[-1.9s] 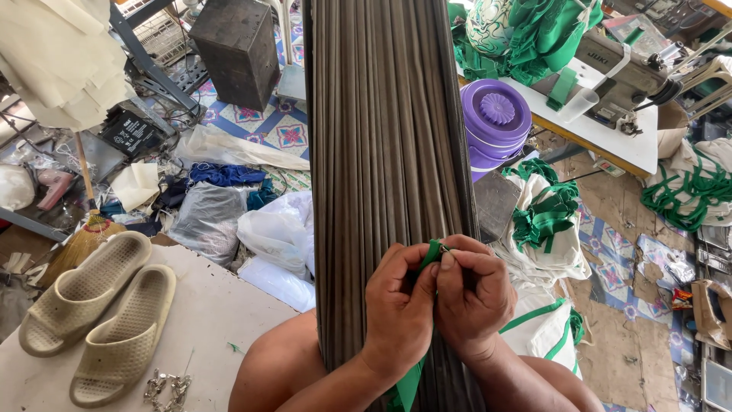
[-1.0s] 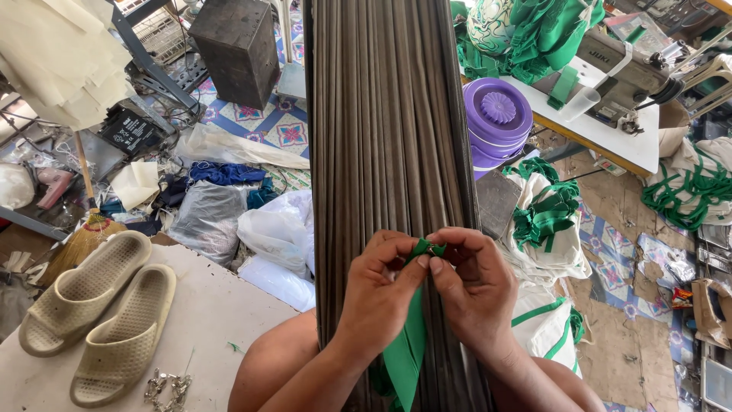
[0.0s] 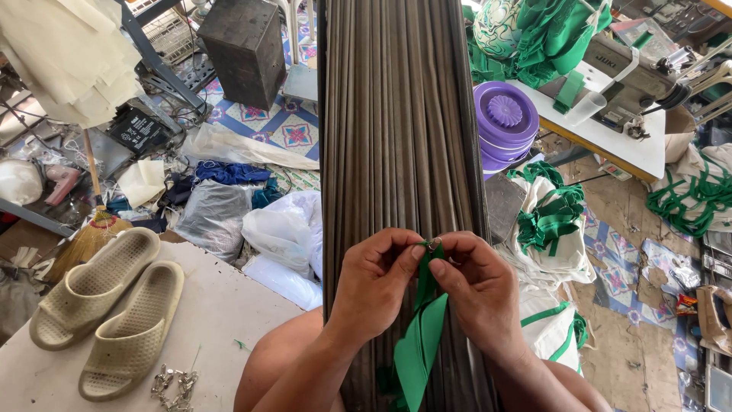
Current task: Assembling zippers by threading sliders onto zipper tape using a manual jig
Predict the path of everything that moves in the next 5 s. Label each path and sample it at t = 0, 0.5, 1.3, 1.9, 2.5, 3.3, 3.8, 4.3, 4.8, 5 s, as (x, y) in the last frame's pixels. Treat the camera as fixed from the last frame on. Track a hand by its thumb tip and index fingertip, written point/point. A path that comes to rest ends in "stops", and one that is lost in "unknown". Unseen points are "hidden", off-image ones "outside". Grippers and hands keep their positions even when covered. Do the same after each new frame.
green zipper tape piece: (421, 332) (421, 330) (421, 332) (423, 344) (414, 330) (395, 357) (408, 391) (446, 340) outside outside
left hand: (422, 249)/(426, 251) (427, 255)/(434, 252) (420, 242)/(422, 237) (427, 250)/(430, 248) (427, 250)/(429, 245) (410, 275)/(397, 251) (423, 320)/(418, 322) (506, 373)/(492, 383) outside outside
right hand: (437, 262)/(439, 247) (449, 256)/(435, 253) (432, 254)/(430, 249) (435, 253)/(436, 262) (432, 252)/(430, 250) (430, 278)/(440, 284) (438, 317)/(448, 322) (517, 371)/(522, 380) outside outside

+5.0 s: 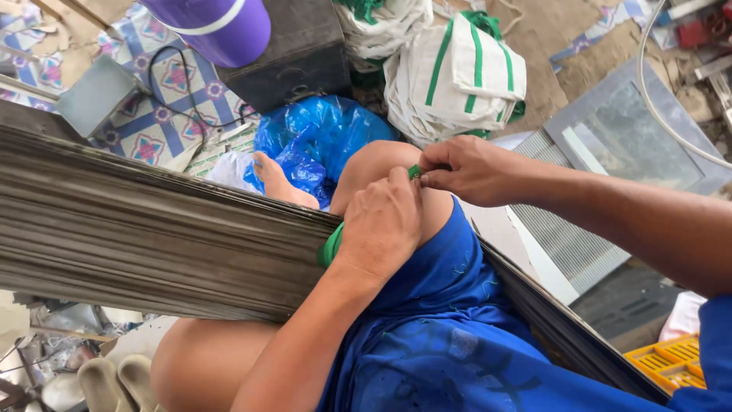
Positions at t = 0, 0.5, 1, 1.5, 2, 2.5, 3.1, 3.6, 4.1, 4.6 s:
green zipper tape piece: (332, 245) (350, 276) (343, 261) (280, 207) (257, 192) (249, 215) (220, 259) (194, 319) (186, 385) outside
small metal zipper slider: hidden hidden hidden hidden hidden hidden hidden (159, 318) (102, 395) outside
left hand: (416, 187)/(401, 192) (393, 164)/(396, 183) (404, 141)/(404, 158) (281, 210)/(268, 237) (251, 209)/(252, 234) (247, 225)/(237, 255) (267, 259)/(263, 284) (161, 324)/(175, 339) (111, 403)/(140, 410) outside
right hand: (422, 177)/(432, 188) (409, 166)/(413, 173) (405, 160)/(418, 155) (296, 195)/(312, 193) (292, 222)/(319, 200) (268, 210)/(287, 207) (167, 340)/(223, 351) (193, 276)/(205, 274) (164, 329)/(168, 313) outside/(196, 402)

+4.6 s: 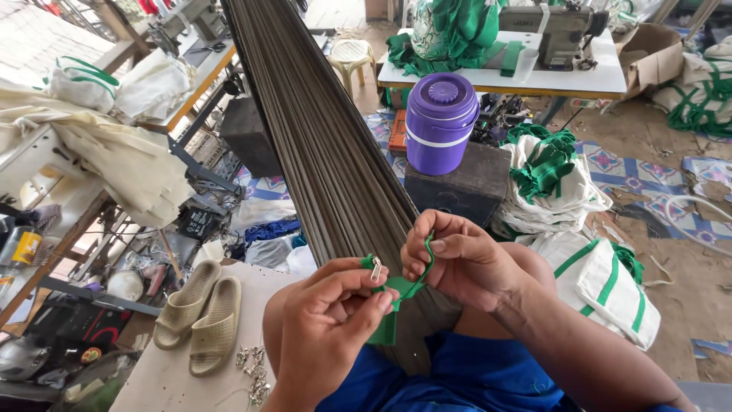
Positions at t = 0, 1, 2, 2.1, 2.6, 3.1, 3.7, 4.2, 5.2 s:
green zipper tape piece: (399, 291) (382, 274) (343, 228) (341, 230) (334, 238) (338, 239) (333, 236) (333, 236) (342, 241)
small metal zipper slider: (376, 269) (385, 241) (319, 187) (317, 189) (316, 199) (322, 200) (319, 202) (317, 200) (342, 183)
left hand: (386, 298)/(383, 282) (382, 244)/(385, 245) (320, 190)/(325, 180) (318, 193)/(324, 183) (318, 200)/(315, 187) (323, 200)/(317, 188) (323, 202)/(319, 195) (319, 197)/(318, 187) (343, 216)/(345, 192)
right hand: (433, 249)/(425, 238) (391, 247)/(393, 237) (346, 193)/(348, 173) (341, 197)/(341, 185) (335, 197)/(336, 198) (339, 202)/(341, 204) (332, 200)/(333, 203) (339, 200)/(336, 187) (343, 176)/(346, 182)

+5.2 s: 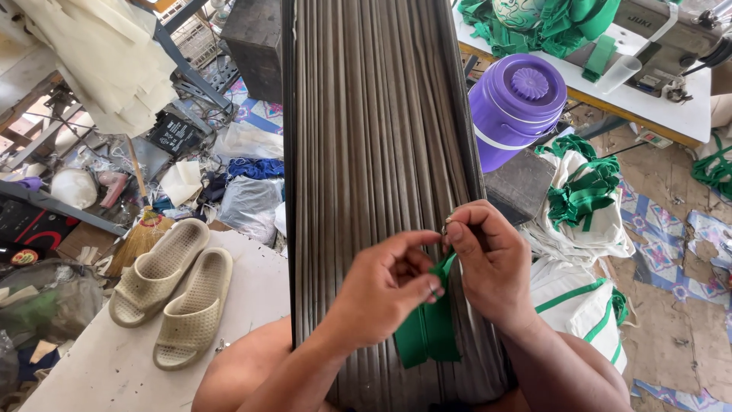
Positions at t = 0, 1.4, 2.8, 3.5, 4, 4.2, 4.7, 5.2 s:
green zipper tape piece: (428, 320) (425, 316) (425, 315) (440, 325) outside outside (402, 374) (458, 409)
small metal zipper slider: (446, 231) (416, 241) (418, 250) (411, 266) hidden hidden hidden hidden
left hand: (434, 279)/(440, 239) (420, 245)/(421, 231) (425, 251)/(424, 252) (414, 270)/(427, 274) outside outside (378, 333)/(385, 326) (467, 360)/(464, 360)
right hand: (453, 223)/(450, 230) (433, 247)/(436, 238) (430, 251)/(440, 230) (476, 279)/(478, 270) outside outside outside outside

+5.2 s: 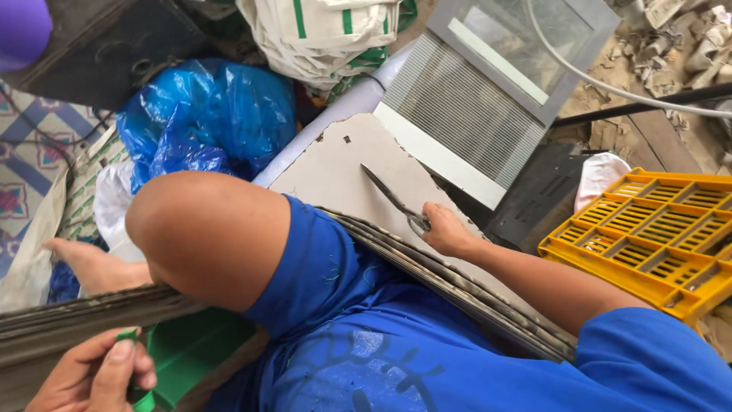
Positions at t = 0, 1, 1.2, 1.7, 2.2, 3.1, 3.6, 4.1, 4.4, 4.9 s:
green zipper tape piece: (189, 349) (154, 378) (131, 384) (113, 385) (106, 381) (111, 377) (125, 369) (98, 401) (161, 353) (137, 362)
large metal scissors: (403, 207) (371, 148) (331, 178) (246, 235) (233, 240) (226, 245) (232, 242) (228, 196) (370, 147) (398, 200)
left hand: (122, 341)/(134, 331) (105, 305)/(121, 293) (84, 311)/(103, 298) (89, 325)/(95, 310) (86, 338)/(92, 334) (90, 333)/(99, 337) (114, 327)/(115, 334) (75, 350)/(82, 346) (90, 365)/(112, 356) unknown
right hand: (427, 235)/(427, 223) (389, 185)/(369, 152) (341, 219)/(326, 165) (307, 285)/(279, 223) (292, 276)/(267, 231) (268, 271)/(267, 236) (275, 271)/(267, 230) (258, 247)/(271, 208) (370, 180)/(390, 161) (420, 219)/(423, 213)

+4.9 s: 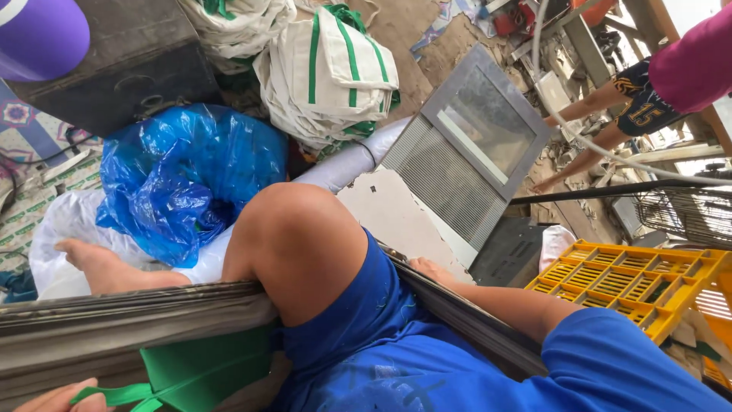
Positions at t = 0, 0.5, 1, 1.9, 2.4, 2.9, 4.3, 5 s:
green zipper tape piece: (198, 394) (193, 398) outside outside outside outside outside outside
right hand: (415, 273)/(418, 268) (344, 214)/(344, 208) (278, 358)/(282, 357) (320, 359)/(327, 359) (315, 339)/(319, 333) (320, 377)/(322, 378) (359, 361)/(342, 353) outside

